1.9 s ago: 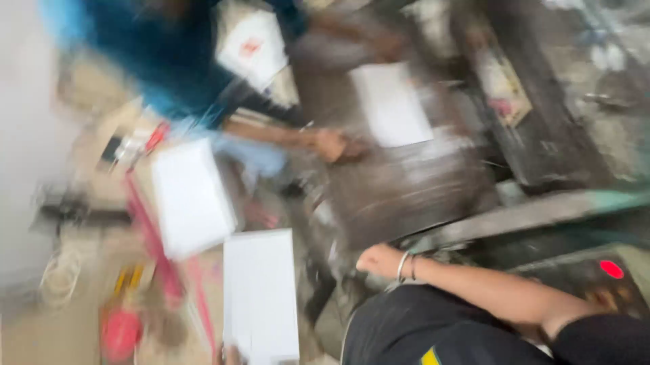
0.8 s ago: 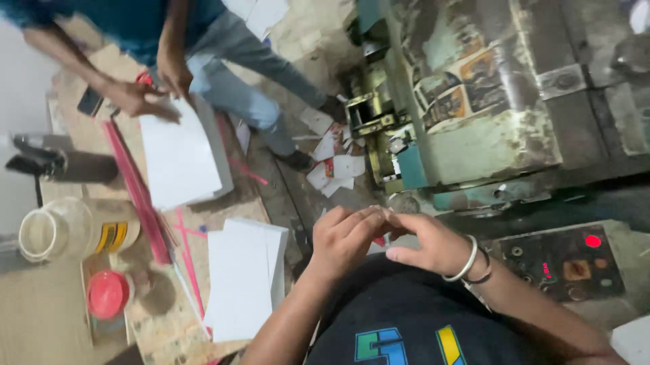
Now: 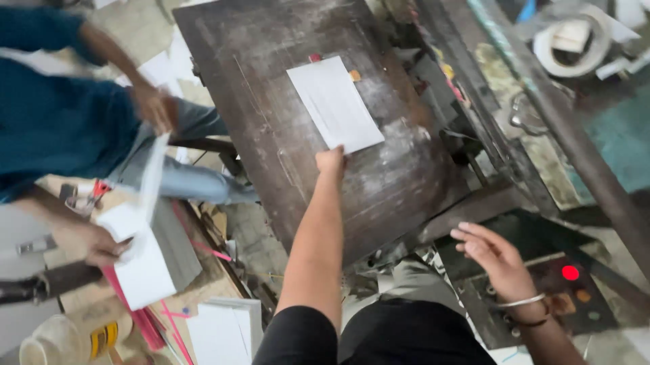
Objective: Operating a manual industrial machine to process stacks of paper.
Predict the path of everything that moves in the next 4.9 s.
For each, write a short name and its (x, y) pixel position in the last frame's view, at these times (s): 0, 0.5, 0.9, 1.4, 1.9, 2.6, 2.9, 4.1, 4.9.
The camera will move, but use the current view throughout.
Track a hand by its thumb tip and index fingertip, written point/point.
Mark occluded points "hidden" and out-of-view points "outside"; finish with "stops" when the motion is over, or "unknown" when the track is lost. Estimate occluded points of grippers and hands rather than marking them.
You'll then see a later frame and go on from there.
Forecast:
white paper sheet: (335, 104) (264, 290) (218, 353) (215, 352) (247, 334) (223, 345) (223, 345) hidden hidden
white paper sheet: (154, 177) (154, 177) hidden hidden hidden (320, 123) (293, 246) outside (220, 351)
white paper sheet: hidden hidden hidden hidden hidden (122, 240) (122, 240) hidden (355, 106)
left hand: (342, 145)/(339, 150) (228, 347)/(226, 343) outside outside outside (325, 166)/(315, 158) (272, 282)/(268, 274) outside (364, 135)/(338, 146)
right hand: (472, 243)/(462, 225) (332, 266)/(331, 267) (228, 313)/(218, 301) (229, 317)/(218, 312) (254, 325)/(240, 311) (413, 275)/(412, 275) (390, 268)/(392, 266) (306, 300)/(317, 295) (430, 279)/(435, 285)

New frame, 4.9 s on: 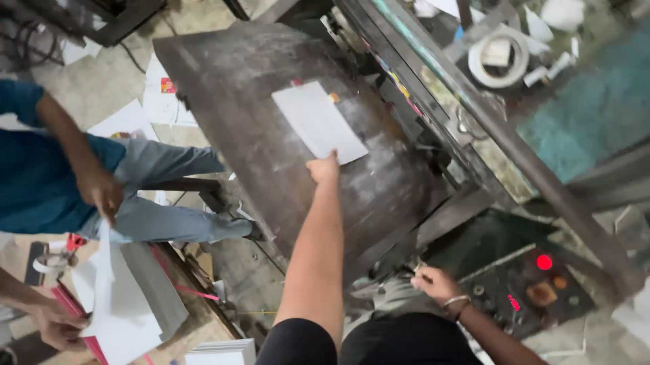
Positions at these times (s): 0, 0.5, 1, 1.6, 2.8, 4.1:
white paper sheet: (320, 124) (261, 309) outside outside outside hidden
white paper sheet: (104, 279) (104, 279) hidden hidden (304, 230) outside
left hand: (335, 151)/(312, 164) (243, 342)/(235, 343) outside outside (280, 266)/(271, 260) outside
right hand: (413, 279)/(419, 284) (357, 281)/(356, 282) (290, 342)/(305, 336) (347, 309)/(348, 301) (412, 245)/(410, 248) outside

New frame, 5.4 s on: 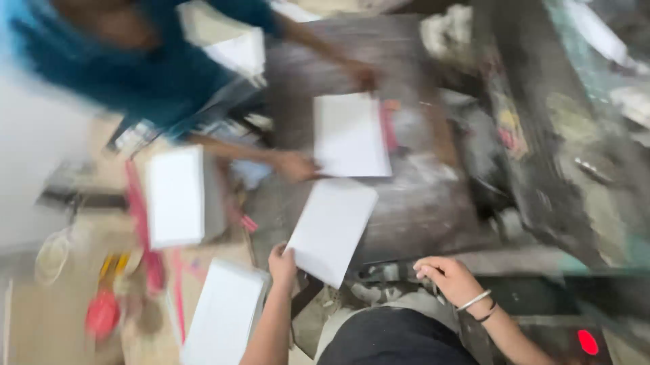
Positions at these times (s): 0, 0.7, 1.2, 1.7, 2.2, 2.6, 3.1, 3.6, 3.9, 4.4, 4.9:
white paper sheet: (331, 231) (228, 318) (224, 316) (214, 319) (214, 319) (214, 319) hidden hidden hidden hidden hidden
white paper sheet: (350, 135) hidden hidden hidden (385, 131) (312, 238) (205, 344) (207, 332) (191, 337) (211, 305) (211, 305)
white paper sheet: hidden hidden hidden (168, 193) (168, 193) (168, 193) (168, 193) (168, 193) (168, 193) (168, 193) (353, 190)
left hand: (290, 245)/(283, 239) (206, 339)/(187, 344) (193, 346)/(193, 341) (276, 286)/(265, 272) (374, 164)/(355, 162) (269, 261)/(265, 260) outside (181, 355)/(183, 351) (172, 353)/(154, 353) (401, 197)/(392, 171) (324, 217)/(312, 210)
right hand: (424, 267)/(417, 268) (267, 311)/(230, 290) (267, 289)/(261, 274) (378, 292)/(400, 299) (432, 310)/(435, 314) (391, 290)/(388, 290) (227, 307)/(221, 288) (249, 308)/(236, 289) (317, 288)/(328, 284) (411, 304)/(413, 300) (410, 312)/(413, 310)

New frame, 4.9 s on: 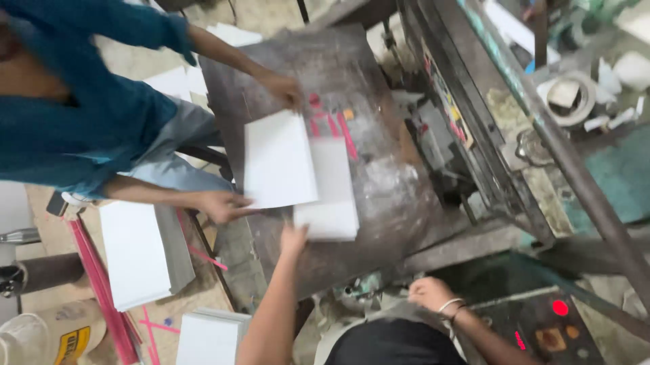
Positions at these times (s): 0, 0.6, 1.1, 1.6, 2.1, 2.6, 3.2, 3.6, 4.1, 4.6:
white paper sheet: (330, 193) outside outside (210, 362) (212, 349) (212, 349) hidden hidden hidden hidden
white paper sheet: (278, 160) hidden hidden hidden (380, 120) (285, 261) outside outside outside hidden
white paper sheet: hidden hidden (140, 220) (140, 220) (140, 220) (140, 220) hidden hidden hidden (382, 125)
left hand: (307, 225)/(294, 220) outside outside unknown
right hand: (410, 297)/(412, 295) (246, 328)/(239, 312) (249, 328)/(243, 315) (377, 304)/(382, 306) (426, 299)/(432, 304) (382, 273)/(382, 276) (241, 342)/(208, 337) (260, 335)/(240, 319) (394, 299)/(405, 302) (433, 300)/(442, 303)

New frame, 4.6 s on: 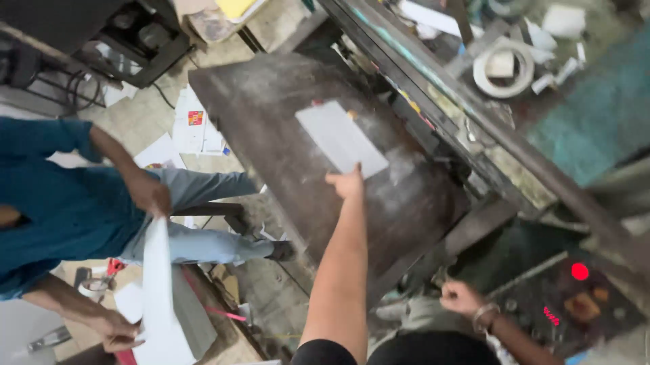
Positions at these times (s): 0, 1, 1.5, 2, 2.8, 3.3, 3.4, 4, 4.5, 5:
white paper sheet: (342, 139) outside outside outside outside outside outside hidden hidden hidden
white paper sheet: (155, 279) hidden hidden hidden (316, 214) outside outside outside outside outside
white paper sheet: hidden hidden hidden (127, 351) (127, 351) hidden hidden hidden hidden (344, 141)
left hand: (359, 165)/(328, 171) outside outside (268, 360)/(253, 354) (305, 264)/(296, 258) outside outside outside (293, 329)/(280, 318) (364, 170)/(339, 176)
right hand: (439, 297)/(450, 297) (277, 364)/(280, 355) outside (413, 291)/(422, 294) (430, 291)/(429, 300) outside/(295, 364) outside outside/(293, 364) (403, 309)/(405, 307) (447, 305)/(464, 311)

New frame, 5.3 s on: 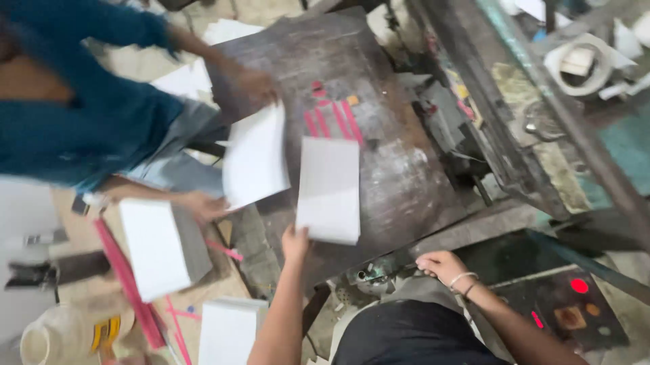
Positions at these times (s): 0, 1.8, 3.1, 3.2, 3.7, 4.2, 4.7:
white paper sheet: hidden hidden (360, 156) (360, 156) (366, 131) (370, 112) (374, 98)
left hand: (305, 228)/(296, 223) (376, 192)/(366, 172) unknown
right hand: (420, 262)/(416, 263) (407, 269)/(402, 268) (284, 327)/(282, 324) (287, 327)/(284, 325) (357, 313)/(345, 311) (399, 273)/(409, 280) (445, 272)/(453, 280)

